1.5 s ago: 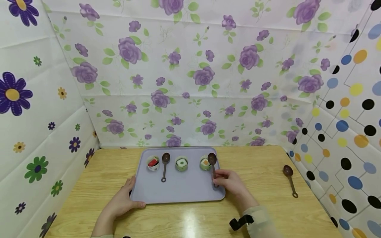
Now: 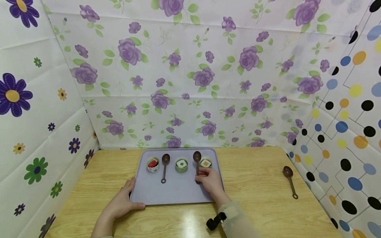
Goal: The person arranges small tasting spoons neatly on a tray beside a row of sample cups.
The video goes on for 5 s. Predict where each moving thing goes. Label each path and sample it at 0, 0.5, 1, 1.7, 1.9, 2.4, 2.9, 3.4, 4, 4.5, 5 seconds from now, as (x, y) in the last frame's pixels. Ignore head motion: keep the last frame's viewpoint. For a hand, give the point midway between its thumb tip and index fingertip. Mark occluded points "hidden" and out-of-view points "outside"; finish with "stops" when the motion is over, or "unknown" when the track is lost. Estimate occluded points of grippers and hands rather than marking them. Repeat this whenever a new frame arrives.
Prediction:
right hand: (194, 171) (191, 170) (190, 170) (189, 171) (188, 172) (189, 171) (189, 172) (190, 171) (192, 172) (199, 172) (212, 170)

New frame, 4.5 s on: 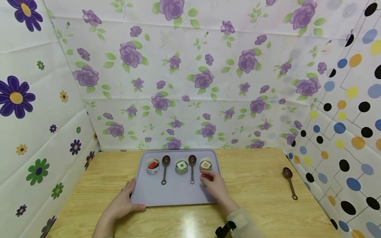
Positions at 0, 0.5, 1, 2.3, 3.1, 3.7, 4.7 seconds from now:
right hand: (199, 173) (211, 171) (236, 168) (289, 176) (287, 182) (286, 184) (286, 185)

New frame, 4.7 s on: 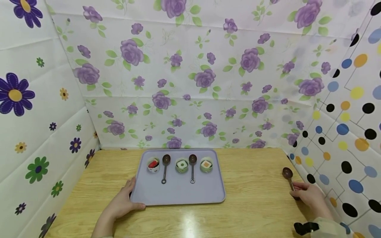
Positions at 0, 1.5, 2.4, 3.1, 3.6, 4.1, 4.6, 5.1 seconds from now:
dark brown spoon: (291, 182) (290, 182) (280, 174) (261, 169) (252, 169) (243, 169) (236, 168) (231, 168)
right hand: (287, 185) (286, 186) (274, 177) (256, 173) (248, 173) (239, 173) (232, 172) (227, 171)

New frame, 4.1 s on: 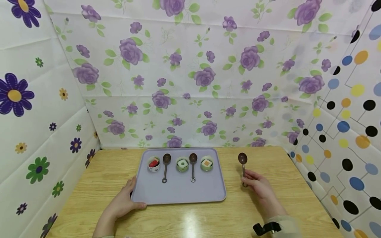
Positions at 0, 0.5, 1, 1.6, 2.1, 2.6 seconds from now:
dark brown spoon: (243, 168) (237, 166) (231, 166) (228, 168) (222, 165) (215, 163)
right hand: (240, 172) (233, 171) (227, 170) (224, 171) (218, 168) (213, 166)

